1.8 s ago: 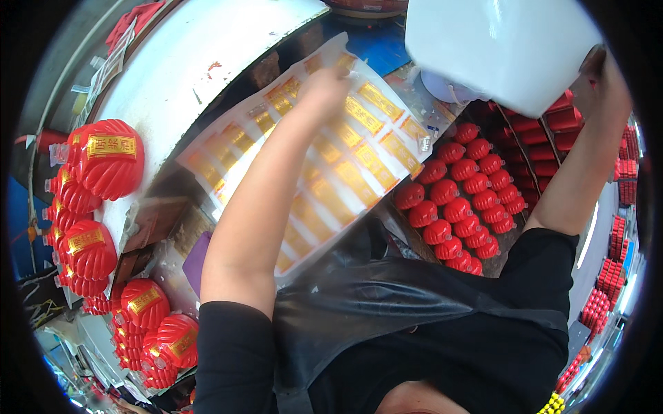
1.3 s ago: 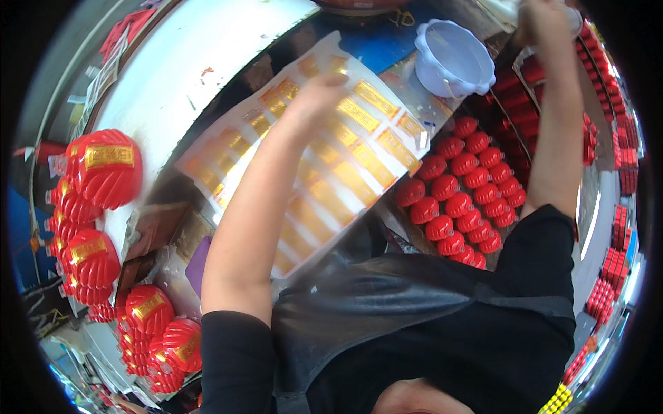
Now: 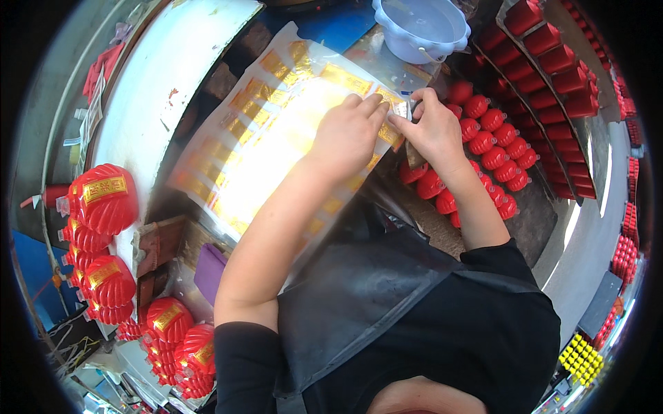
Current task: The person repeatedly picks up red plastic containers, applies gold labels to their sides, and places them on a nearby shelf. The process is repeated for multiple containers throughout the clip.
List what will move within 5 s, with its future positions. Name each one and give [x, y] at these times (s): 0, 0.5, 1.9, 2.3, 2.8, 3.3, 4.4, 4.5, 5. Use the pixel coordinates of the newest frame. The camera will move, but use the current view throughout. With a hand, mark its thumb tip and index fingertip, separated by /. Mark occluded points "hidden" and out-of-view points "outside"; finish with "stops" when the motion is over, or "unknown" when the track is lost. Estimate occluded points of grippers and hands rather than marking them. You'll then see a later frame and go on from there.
brown scraper: [413, 153] [413, 149] [431, 154] [422, 160] [420, 157] [431, 148] [433, 155] [433, 155] [414, 166]
left hand: [367, 131]/[382, 108] [366, 139]/[379, 119] [369, 148]/[385, 128] [368, 146]/[383, 126] [370, 145]/[385, 122] [372, 142]/[386, 121] [362, 135]/[374, 118] [361, 133]/[372, 117] [372, 158]/[373, 140]
right hand: [395, 115]/[416, 99] [401, 111]/[413, 103] [415, 117]/[418, 103] [418, 126]/[418, 115] [409, 118]/[418, 124] [413, 110]/[415, 120] [415, 120]/[411, 129] [415, 119]/[410, 128] [403, 126]/[397, 116]

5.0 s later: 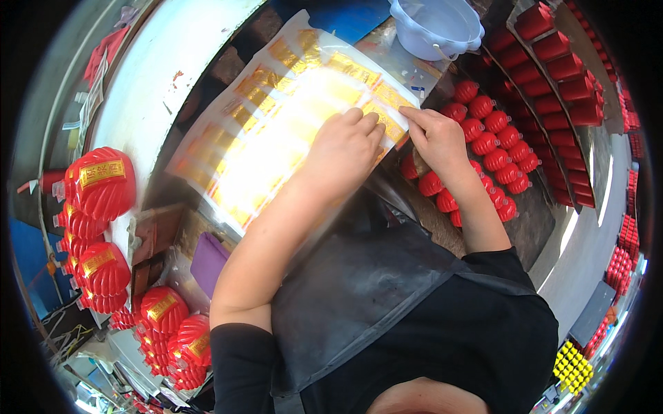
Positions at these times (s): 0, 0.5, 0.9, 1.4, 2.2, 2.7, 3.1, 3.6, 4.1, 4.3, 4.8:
brown scraper: [420, 161] [365, 163] [304, 167] [215, 178] [108, 122] hidden hidden hidden hidden hidden [213, 231]
red ribbed plastic bottle: [102, 183] [102, 183] [102, 183] [102, 183] [104, 147] [99, 143] stops
red ribbed plastic bottle: hidden hidden hidden hidden hidden hidden [414, 166] [414, 164] [412, 169] [405, 205] [189, 269]
left hand: [378, 151]/[380, 133] [378, 153]/[371, 137] [316, 183]/[308, 161] [224, 264]/[202, 245] [95, 187]/[100, 176] [92, 207]/[94, 192] [92, 224]/[92, 202] [132, 271]/[128, 247] [189, 220]/[190, 197] [287, 214]/[286, 175] [181, 326]/[164, 250]
right hand: [411, 121]/[405, 110] [407, 112]/[399, 94] [343, 115]/[329, 98] [159, 175]/[138, 147] [76, 140]/[75, 120] [99, 97]/[93, 78] [480, 121]/[476, 130] [420, 165]/[426, 162] [433, 162]/[434, 156] [449, 177]/[447, 170] [144, 241]/[144, 206]

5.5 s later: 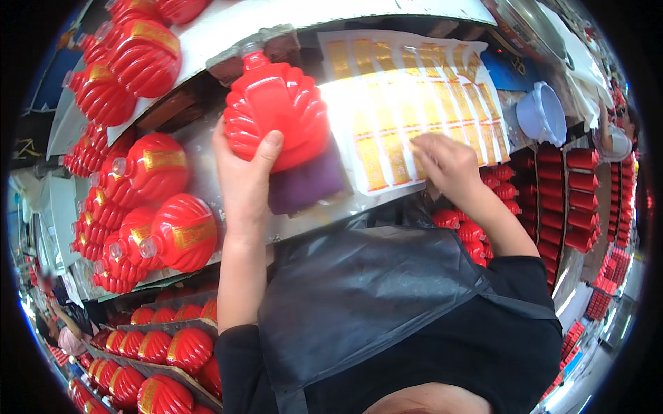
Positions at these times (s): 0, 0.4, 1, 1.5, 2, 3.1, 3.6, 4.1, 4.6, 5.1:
brown scraper: [433, 188] [420, 174] [379, 131] [355, 134] [336, 137] [356, 164] [366, 155] [361, 156] [348, 147] [304, 60]
gold label with red characters: [395, 157] [394, 157] [286, 60] [286, 115] stops
left hand: [278, 126]/[235, 110] [268, 126]/[231, 108] [263, 116]/[227, 91] [274, 95]/[237, 76] [301, 135]/[230, 95] [274, 126]/[241, 88] [277, 123]/[271, 76] [283, 127]/[266, 73] [288, 127]/[266, 71] [286, 127]/[262, 69]
right hand: [414, 154]/[411, 139] [405, 199]/[399, 182] [331, 77]/[322, 75] [314, 178]/[301, 154] [291, 96]/[270, 70] [299, 130]/[299, 58] [314, 106]/[299, 60] [308, 115]/[298, 60] [302, 108]/[279, 68] [294, 44]/[284, 48]

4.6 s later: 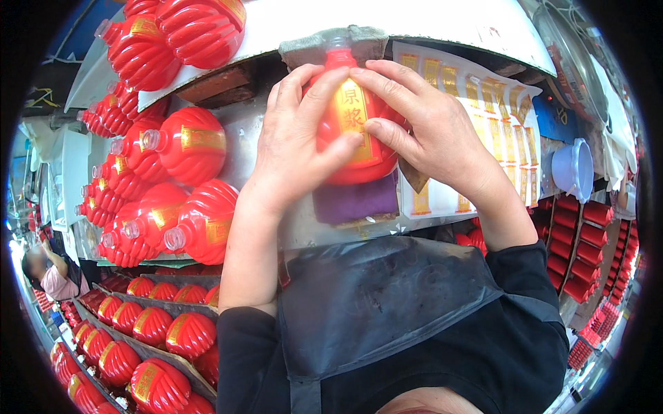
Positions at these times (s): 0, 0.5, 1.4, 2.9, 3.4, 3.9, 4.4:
brown scraper: [414, 174] [394, 75] [367, 195] [396, 184] [413, 164] [412, 121] [413, 106]
left hand: [354, 136]/[345, 72] [351, 136]/[340, 68] [338, 126]/[297, 75] [354, 142]/[295, 95] [349, 128]/[294, 77] [363, 114]/[317, 74] [358, 121]/[325, 67]
right hand: [375, 121]/[360, 72] [389, 55]/[374, 54] [388, 188]/[380, 193] [371, 131]/[383, 77] [374, 103]/[378, 68] [341, 76]/[365, 84] [335, 67]/[357, 87]

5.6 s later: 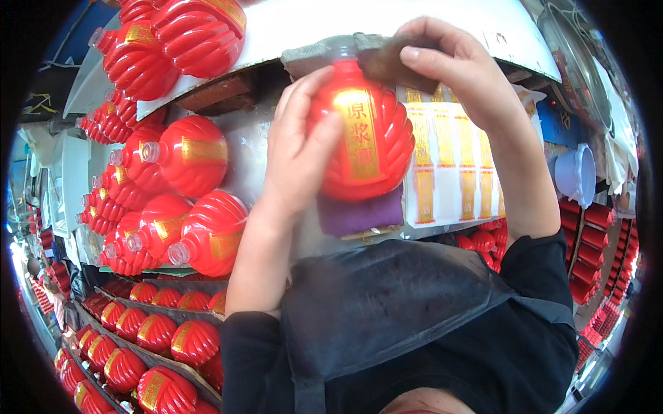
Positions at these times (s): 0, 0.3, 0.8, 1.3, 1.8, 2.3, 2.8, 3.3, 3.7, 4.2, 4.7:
brown scraper: [399, 64] [394, 95] [383, 159] [385, 122] [366, 220] [399, 84] [439, 107] [555, 242] hidden hidden hidden
red ribbed plastic bottle: [359, 137] [358, 124] [351, 133] [358, 153] [343, 138] [341, 142] [354, 148] outside outside outside outside
gold label with red characters: [358, 135] [358, 119] [354, 127] [365, 171] [339, 144] [348, 142] [373, 151] outside outside outside outside
left hand: [344, 119]/[326, 73] [319, 104]/[323, 72] [317, 93]/[327, 74] [373, 165]/[340, 74] [325, 80]/[320, 65] [310, 92]/[300, 81] [362, 113]/[344, 96] outside outside outside outside
right hand: [397, 48]/[385, 53] [370, 195]/[358, 191] [389, 168]/[381, 150] [391, 125]/[376, 93] [387, 220]/[381, 222] [392, 91]/[389, 66] [448, 105]/[443, 81] [563, 219]/[558, 217] [481, 242]/[484, 247] [450, 251]/[448, 261] [455, 243]/[456, 250]

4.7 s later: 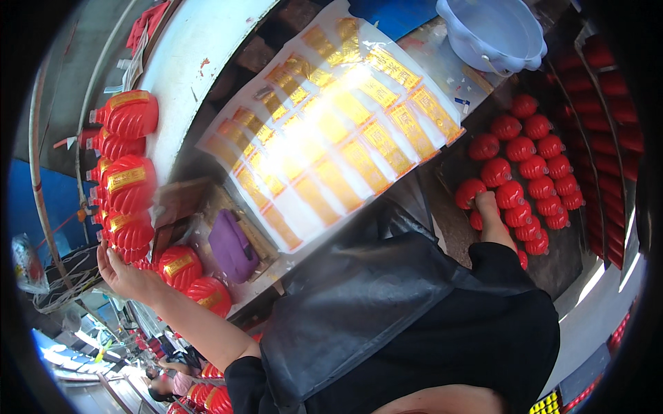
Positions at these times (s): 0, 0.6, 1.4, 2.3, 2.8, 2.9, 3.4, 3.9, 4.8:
brown scraper: hidden hidden hidden hidden hidden [198, 181] [247, 229] [320, 116] [332, 104]
red ribbed plastic bottle: [470, 194] [495, 198] outside hidden [172, 77] [168, 219] [195, 236] [196, 235] [186, 243]
left hand: [107, 250]/[101, 244] [122, 203]/[118, 193] [193, 233]/[189, 225] [196, 252]/[194, 244] [209, 247]/[179, 243] [222, 252]/[177, 252] [200, 237]/[182, 216] [190, 242]/[178, 226] [180, 255]/[166, 242]
right hand: [474, 189]/[482, 193] [522, 195]/[528, 195] unknown

